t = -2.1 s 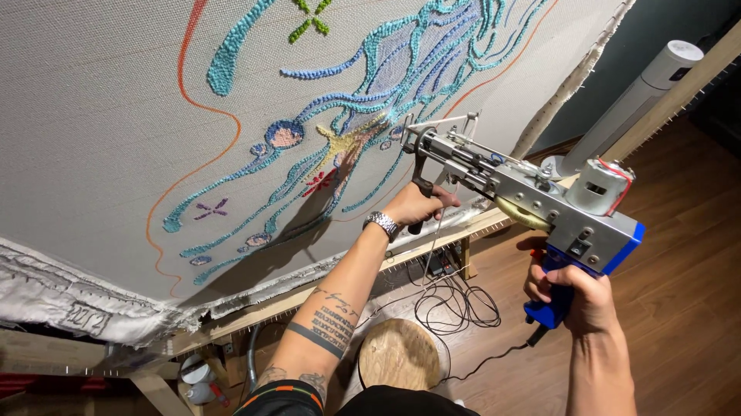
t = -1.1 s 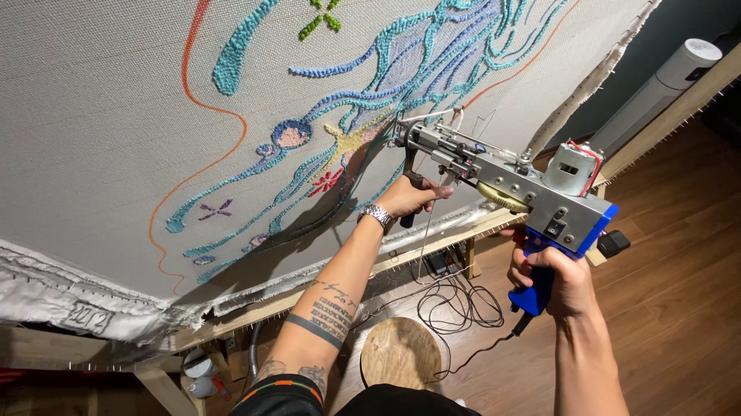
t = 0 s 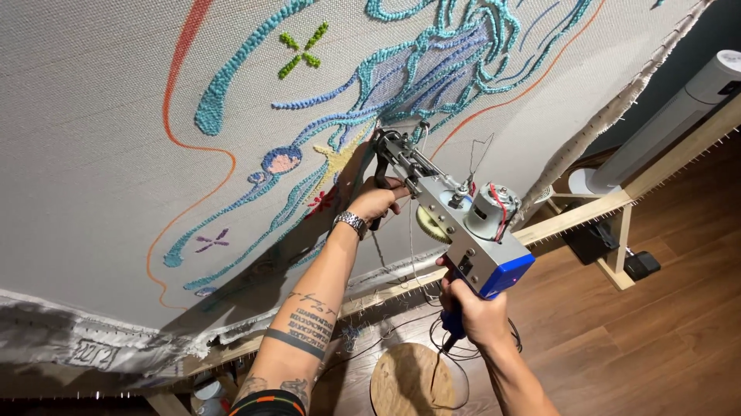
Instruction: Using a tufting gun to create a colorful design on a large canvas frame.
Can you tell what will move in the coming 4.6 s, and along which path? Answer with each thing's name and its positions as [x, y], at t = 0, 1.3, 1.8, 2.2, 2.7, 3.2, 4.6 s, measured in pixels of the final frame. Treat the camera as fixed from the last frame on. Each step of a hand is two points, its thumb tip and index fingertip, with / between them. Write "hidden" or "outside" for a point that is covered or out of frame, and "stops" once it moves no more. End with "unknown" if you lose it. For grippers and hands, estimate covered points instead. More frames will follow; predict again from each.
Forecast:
silver and blue tufting gun: [461, 222] [506, 233] [538, 242] [556, 251] [528, 248] [512, 235] [463, 222]
pale pink yarn strand: [411, 233] [431, 251] [448, 254] [448, 256] [433, 272] [433, 262] [411, 227]
left hand: [407, 191]/[408, 197] [441, 200]/[438, 203] [460, 212]/[456, 214] [470, 210]/[466, 213] [454, 231]/[453, 229] [448, 221]/[449, 220] [413, 186]/[405, 207]
right hand: [454, 286]/[445, 263] [497, 310]/[511, 296] [530, 333]/[538, 314] [563, 348]/[538, 293] [532, 329]/[532, 302] [518, 316]/[520, 291] [457, 286]/[453, 264]

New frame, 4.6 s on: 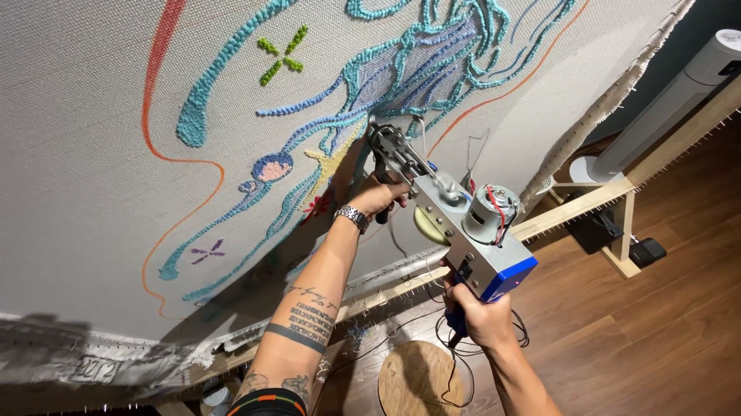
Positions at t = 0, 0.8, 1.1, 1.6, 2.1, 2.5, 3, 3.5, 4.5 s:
silver and blue tufting gun: [461, 222] [507, 234] [543, 248] [544, 258] [517, 246] [504, 233] [474, 222] [466, 218] [500, 219]
pale pink yarn strand: [410, 229] [455, 251] [460, 260] [451, 277] [438, 274] [435, 263] [440, 252] [439, 243] [453, 248]
left hand: [409, 187]/[403, 209] [448, 200]/[445, 207] [461, 212]/[459, 225] [462, 234]/[458, 242] [449, 231]/[448, 231] [441, 220]/[441, 219] [420, 200]/[419, 203] [413, 193]/[411, 201] [430, 198]/[429, 207]
right hand: [456, 289]/[451, 267] [507, 313]/[513, 299] [544, 340]/[540, 316] [554, 353]/[545, 320] [523, 329]/[522, 305] [505, 316]/[509, 296] [479, 298]/[486, 295] [462, 284]/[468, 281] [511, 301]/[498, 269]

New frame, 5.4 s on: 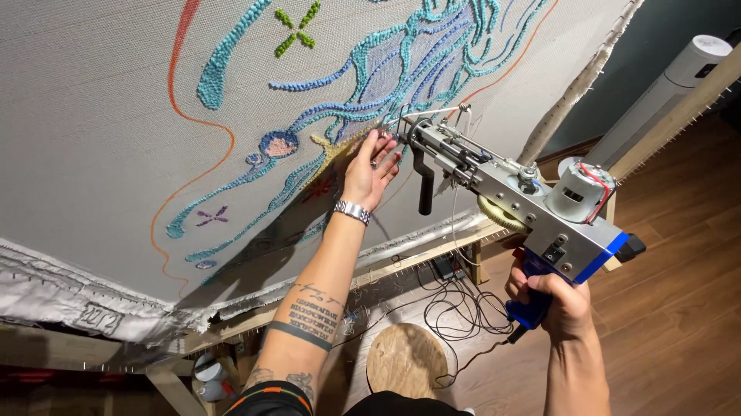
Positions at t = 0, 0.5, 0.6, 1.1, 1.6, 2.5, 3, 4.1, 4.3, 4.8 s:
silver and blue tufting gun: [527, 208] [525, 206] [524, 206] [526, 208] [524, 209] [558, 244] [562, 249] [563, 260] [561, 261] [512, 267]
pale pink yarn strand: [454, 220] [456, 216] [456, 217] [457, 221] [455, 222] [466, 247] [466, 247] [466, 247] [466, 247] [459, 292]
left hand: [374, 132]/[389, 138] [389, 144]/[391, 148] [388, 148]/[390, 151] [387, 135]/[388, 146] [392, 147]/[395, 151] [408, 159]/[403, 189] [367, 137]/[372, 99] [382, 172]/[368, 178] [402, 207]/[374, 213] [452, 245]/[437, 227]
right hand: [532, 282]/[522, 262] [530, 283]/[520, 259] [533, 282]/[522, 256] [531, 284]/[520, 257] [533, 285]/[519, 255] [568, 323]/[544, 273] [571, 332]/[550, 280] [576, 342]/[555, 288] [575, 344]/[547, 291] [582, 338]/[548, 304]

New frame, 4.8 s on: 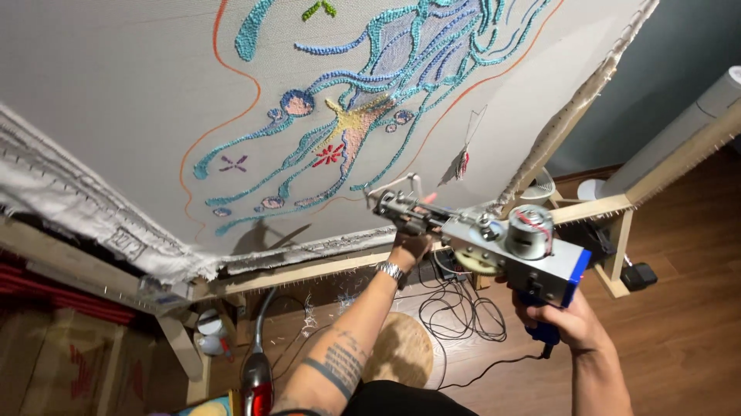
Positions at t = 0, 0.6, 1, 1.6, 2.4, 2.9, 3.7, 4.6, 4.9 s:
silver and blue tufting gun: [492, 248] [507, 268] [403, 263] [256, 320] [401, 276] [496, 200] [520, 188] [514, 189] [510, 187]
pale pink yarn strand: [438, 261] [513, 310] [531, 306] outside outside outside [414, 220] [406, 199] [406, 198]
left hand: [443, 226]/[433, 210] [436, 280]/[434, 290] [358, 287]/[356, 292] [221, 368]/[234, 380] [346, 316]/[342, 316] [397, 215]/[401, 216] [429, 193]/[426, 194] [442, 176]/[442, 186] [440, 175]/[442, 184]
right hand: [540, 312]/[517, 281] [542, 287]/[519, 299] [543, 319]/[545, 308] [620, 188]/[593, 180] [556, 276]/[508, 251] [527, 243]/[527, 243] [523, 236]/[522, 231] [504, 226]/[508, 241] [503, 226]/[506, 240]

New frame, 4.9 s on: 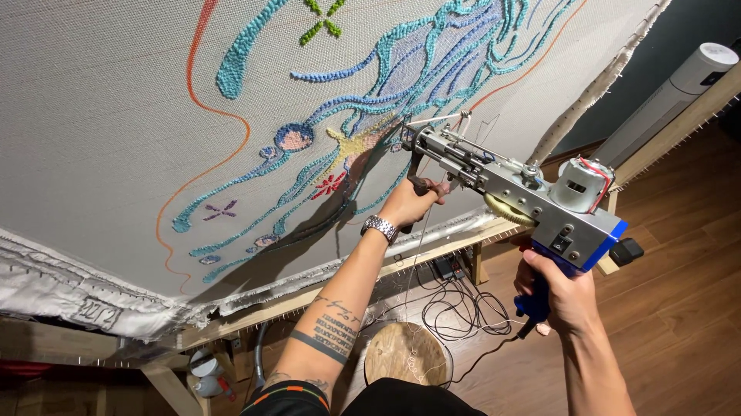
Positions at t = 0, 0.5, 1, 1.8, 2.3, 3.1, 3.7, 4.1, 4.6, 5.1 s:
silver and blue tufting gun: [527, 203] [490, 188] [483, 189] [473, 185] [503, 189] [548, 205] [532, 199] [519, 186] [459, 185] [466, 183]
pale pink yarn strand: [423, 237] [426, 224] [440, 205] [422, 192] [427, 206] [455, 223] [441, 224] [444, 214] [431, 199] [444, 186]
left hand: [444, 190]/[445, 198] [434, 177]/[432, 179] [426, 164]/[418, 160] [422, 153]/[408, 143] [438, 169]/[430, 166] [461, 185]/[463, 191] [448, 192]/[445, 194] [445, 181]/[440, 180] [420, 165]/[412, 162] [416, 157]/[409, 152]
right hand: [528, 252]/[533, 268] [489, 247]/[508, 216] [471, 227]/[473, 237] [463, 225]/[465, 235] [494, 238]/[505, 246] [543, 263]/[535, 243] [524, 249]/[530, 258] [515, 230]/[524, 239] [469, 236]/[480, 220] [460, 227]/[460, 221]

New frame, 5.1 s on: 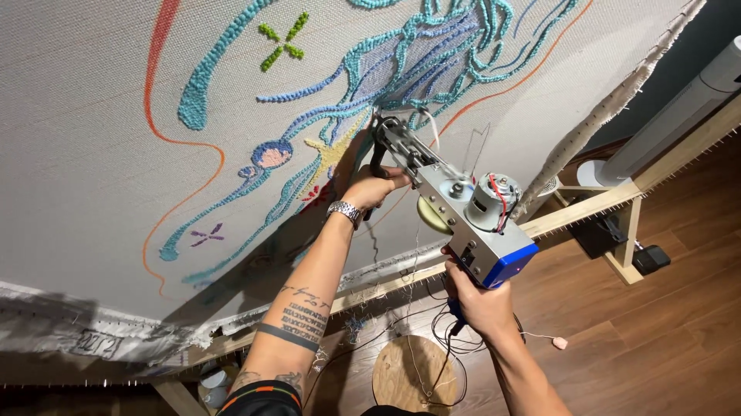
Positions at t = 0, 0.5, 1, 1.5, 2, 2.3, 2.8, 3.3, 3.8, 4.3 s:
silver and blue tufting gun: [459, 213] [459, 212] [484, 217] [542, 238] [538, 242] [527, 243] [536, 241] [516, 231] [495, 212] [460, 211]
pale pink yarn strand: [416, 236] [418, 234] [413, 233] [431, 252] [431, 263] [423, 265] [430, 261] [424, 256] [424, 248] [418, 240]
left hand: [408, 182]/[402, 176] [408, 179]/[403, 173] [421, 191]/[414, 189] [452, 200]/[458, 208] [452, 227]/[450, 232] [440, 233]/[443, 237] [443, 216]/[451, 219] [438, 212]/[441, 214] [431, 195]/[434, 195] [411, 181]/[410, 181]
right hand: [449, 266]/[448, 260] [448, 262]/[449, 268] [477, 276]/[480, 268] [535, 306]/[528, 281] [536, 313]/[529, 289] [527, 313]/[519, 290] [534, 313]/[526, 283] [510, 295]/[512, 299] [495, 275]/[496, 284] [461, 276]/[478, 243]

